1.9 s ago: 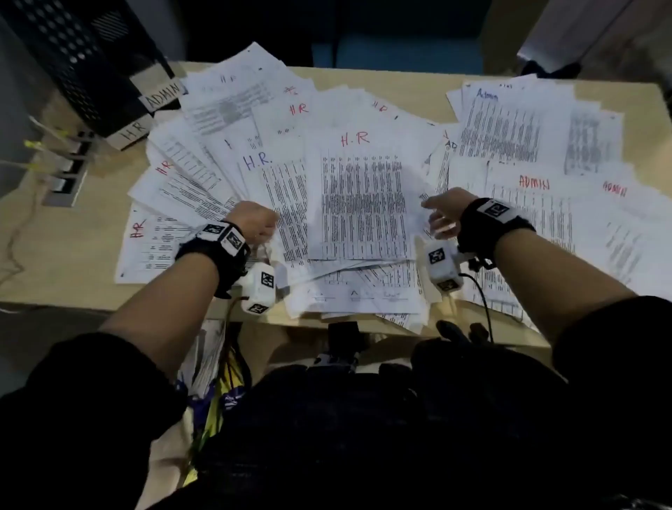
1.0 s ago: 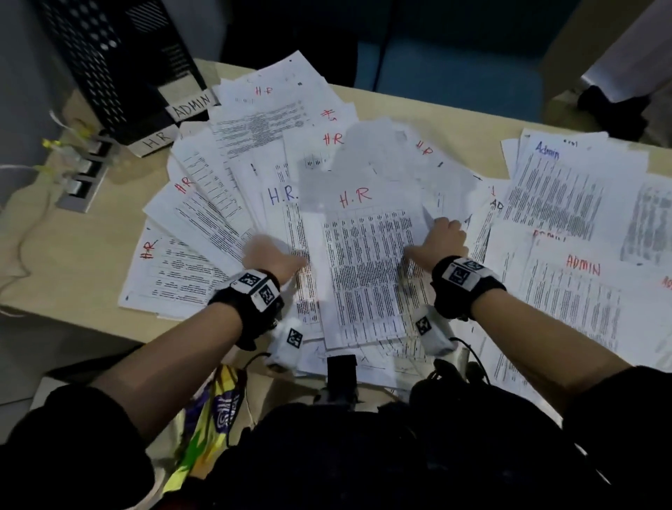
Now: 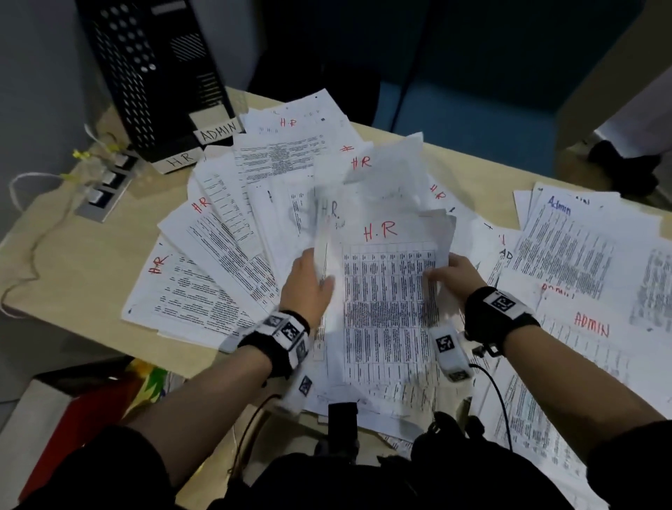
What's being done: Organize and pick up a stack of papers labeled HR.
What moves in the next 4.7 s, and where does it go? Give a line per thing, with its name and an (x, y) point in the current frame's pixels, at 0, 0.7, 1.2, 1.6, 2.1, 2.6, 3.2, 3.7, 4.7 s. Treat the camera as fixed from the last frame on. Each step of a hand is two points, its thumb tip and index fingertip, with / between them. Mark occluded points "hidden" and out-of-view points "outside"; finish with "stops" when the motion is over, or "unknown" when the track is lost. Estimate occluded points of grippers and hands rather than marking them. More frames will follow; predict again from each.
stack of HR papers: (383, 294) (363, 280) (359, 294) (361, 296) (362, 288) (366, 195) (369, 150) (370, 154) (368, 160)
single HR sheet with table: (370, 174) (356, 170) (350, 170) (325, 183) (341, 157) outside outside outside outside
left hand: (332, 275)/(319, 252) (341, 247)/(298, 228) (309, 264)/(306, 261) (325, 276)/(312, 270) (329, 274)/(296, 268) (315, 178)/(301, 175) (324, 119)/(287, 103) (322, 134)/(278, 134) (307, 143)/(298, 117)
right hand: (426, 276)/(423, 271) (408, 270)/(405, 256) (412, 261)/(421, 255) (412, 265)/(431, 249) (404, 250)/(424, 230) (428, 162)/(432, 158) (429, 103)/(469, 57) (431, 135)/(457, 90) (418, 150)/(419, 138)

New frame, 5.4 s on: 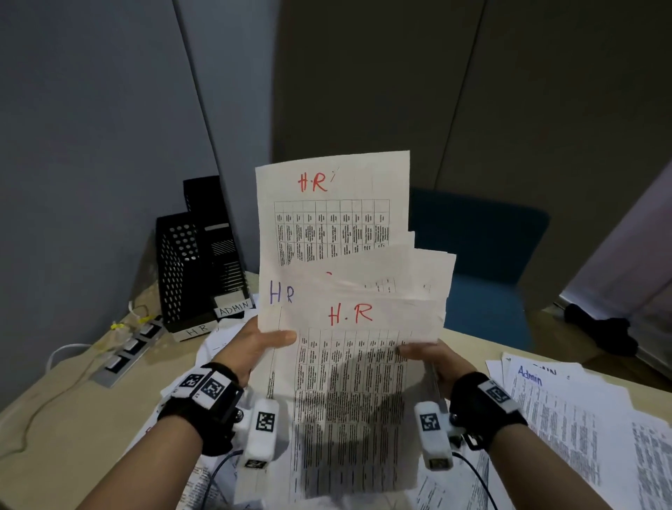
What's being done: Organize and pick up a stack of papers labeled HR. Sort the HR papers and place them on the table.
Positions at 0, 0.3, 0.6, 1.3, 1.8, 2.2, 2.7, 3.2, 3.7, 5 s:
stack of HR papers: (349, 352) (346, 353) (341, 309) (341, 328) (344, 333) (347, 336) (346, 339) (342, 355) (345, 358) (340, 353)
single HR sheet with table: (334, 210) (330, 215) (311, 213) (297, 235) (312, 247) (307, 252) (318, 261) (341, 228) (427, 161) hidden
left hand: (301, 341)/(301, 311) (302, 333)/(298, 307) (300, 304)/(280, 307) (305, 317)/(272, 309) (313, 328)/(290, 311) (307, 330)/(290, 315) (316, 329)/(296, 310) (313, 329)/(297, 312) (309, 332)/(290, 313) (301, 344)/(290, 325)
right hand: (401, 358)/(386, 341) (388, 352)/(385, 348) (391, 329)/(398, 318) (393, 337)/(404, 323) (420, 324)/(420, 319) (428, 323)/(427, 306) (413, 284)/(419, 239) (398, 182)/(395, 175) (511, 143)/(491, 123) (382, 353)/(394, 315)

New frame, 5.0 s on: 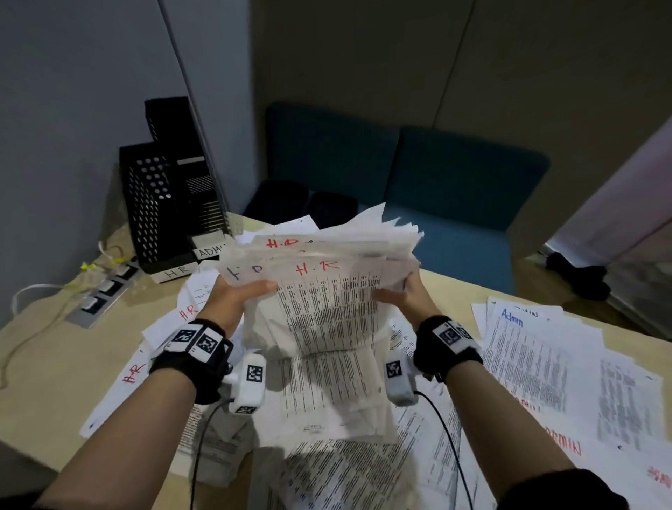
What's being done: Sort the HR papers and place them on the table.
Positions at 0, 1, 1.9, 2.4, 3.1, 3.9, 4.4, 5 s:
stack of HR papers: (326, 294) (326, 290) (313, 297) (312, 274) (324, 305) (306, 316) (305, 311) (313, 311)
left hand: (284, 285)/(273, 266) (281, 272)/(270, 263) (284, 296)/(261, 285) (255, 292)/(244, 290) (273, 316)/(257, 302) (269, 325)/(261, 301) (265, 321)/(257, 301) (301, 309)/(296, 270)
right hand: (370, 295)/(384, 257) (379, 299)/(373, 286) (320, 258)/(311, 247) (382, 262)/(382, 248) (383, 315)/(388, 299) (291, 297)/(274, 264) (302, 316)/(260, 261) (355, 278)/(359, 274)

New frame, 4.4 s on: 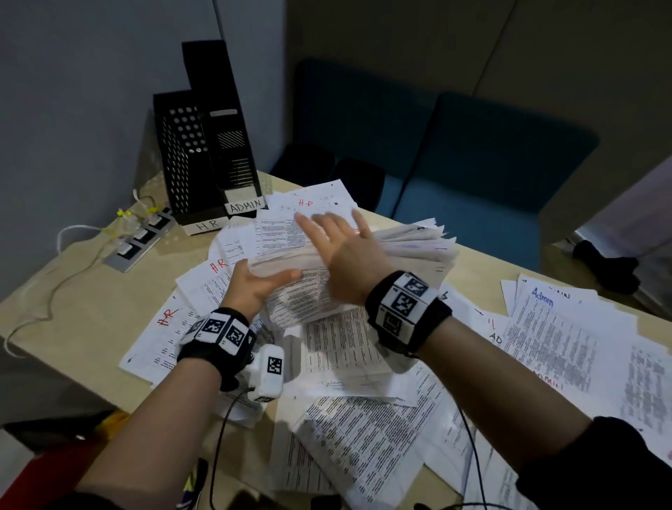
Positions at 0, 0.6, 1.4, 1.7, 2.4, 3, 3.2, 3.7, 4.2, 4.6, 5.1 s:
stack of HR papers: (341, 268) (350, 269) (256, 317) (246, 308) (244, 308) (240, 315) (276, 323) (264, 328) (261, 333) (225, 312) (215, 309)
small bundle of HR papers: (344, 349) (344, 349) (345, 311) (359, 295) (367, 276) (309, 301) (292, 320) hidden hidden hidden hidden
loose HR sheets: hidden (357, 420) (357, 420) (357, 420) (357, 420) (357, 420) (357, 420) (357, 420) (395, 398) (348, 292) (298, 274)
left hand: (301, 275)/(293, 255) (339, 264)/(334, 226) (237, 307)/(210, 314) (220, 299)/(198, 309) (215, 299)/(198, 302) (242, 277)/(217, 307) (243, 278)/(226, 309) (233, 319)/(219, 322) (232, 320)/(214, 318) (193, 304)/(177, 318) (188, 297)/(180, 292)
right hand: (338, 272)/(301, 213) (395, 238)/(399, 235) (375, 301)/(390, 303) (384, 310)/(390, 310) (409, 280)/(408, 278) (353, 292)/(350, 286) (330, 306)/(356, 289) (376, 326)/(384, 304) (418, 322)/(426, 326) (397, 208)/(403, 220) (344, 224)/(343, 232)

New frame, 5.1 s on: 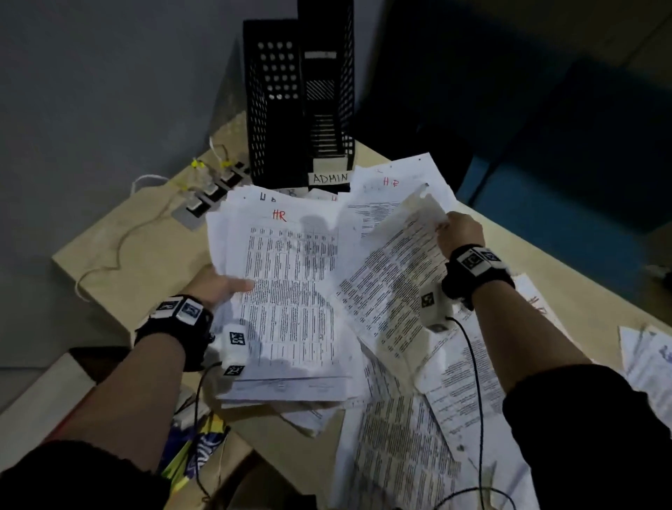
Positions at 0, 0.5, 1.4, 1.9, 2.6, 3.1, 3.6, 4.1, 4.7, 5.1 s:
stack of HR papers: (286, 294) (272, 295) (279, 288) (293, 300) (297, 306) (298, 306) (299, 308) (298, 300) (291, 288) (288, 300)
loose HR sheets: (394, 284) (380, 301) (506, 283) (465, 357) (474, 397) (449, 338) (453, 316) (591, 301) (540, 214) (402, 245)
left hand: (261, 279)/(250, 268) (249, 278)/(237, 275) (254, 270)/(251, 253) (264, 287)/(255, 276) (269, 293)/(254, 283) (268, 292)/(256, 281) (265, 294)/(257, 284) (265, 284)/(262, 272) (260, 267)/(245, 264) (260, 279)/(249, 271)
right hand: (447, 224)/(442, 232) (425, 264)/(468, 249) (522, 262)/(518, 250) (455, 292)/(503, 247) (489, 383)/(512, 385) (462, 325)/(478, 333) (476, 311)/(488, 320) (637, 277)/(649, 260) (548, 235)/(548, 235) (433, 272)/(441, 269)

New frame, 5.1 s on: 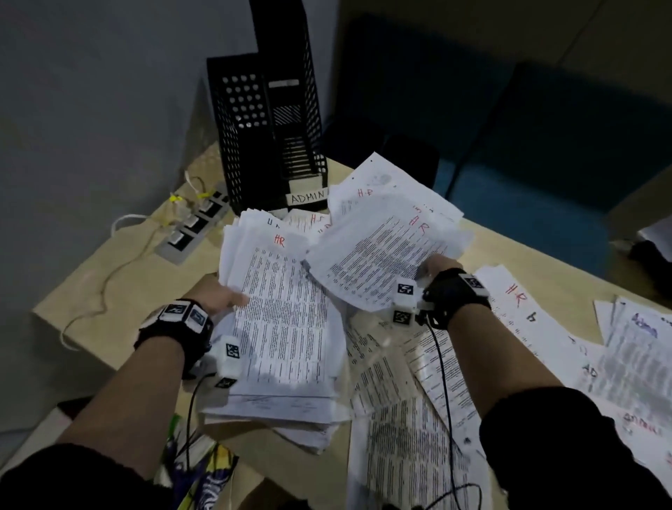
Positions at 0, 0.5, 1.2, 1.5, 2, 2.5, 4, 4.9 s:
stack of HR papers: (281, 321) (285, 342) (310, 341) (349, 355) (348, 330) (358, 344) (373, 381) (361, 377)
loose HR sheets: (383, 252) (406, 272) (381, 332) (366, 351) hidden hidden hidden hidden
bunch of creased HR sheets: hidden hidden (571, 377) (571, 377) (523, 365) (554, 389) outside (451, 300)
left hand: (251, 303)/(240, 297) (258, 320)/(250, 310) (323, 298)/(296, 308) (335, 327)/(308, 321) (315, 317)/(301, 327) (321, 322)/(301, 306) (341, 360)/(307, 336) (343, 366)/(321, 334)
right hand: (417, 274)/(424, 270) (442, 285)/(445, 288) (439, 310)/(436, 317) (395, 348)/(429, 315) (504, 353)/(538, 359) (514, 369)/(518, 370) (649, 231)/(637, 202) (444, 272)/(454, 263)

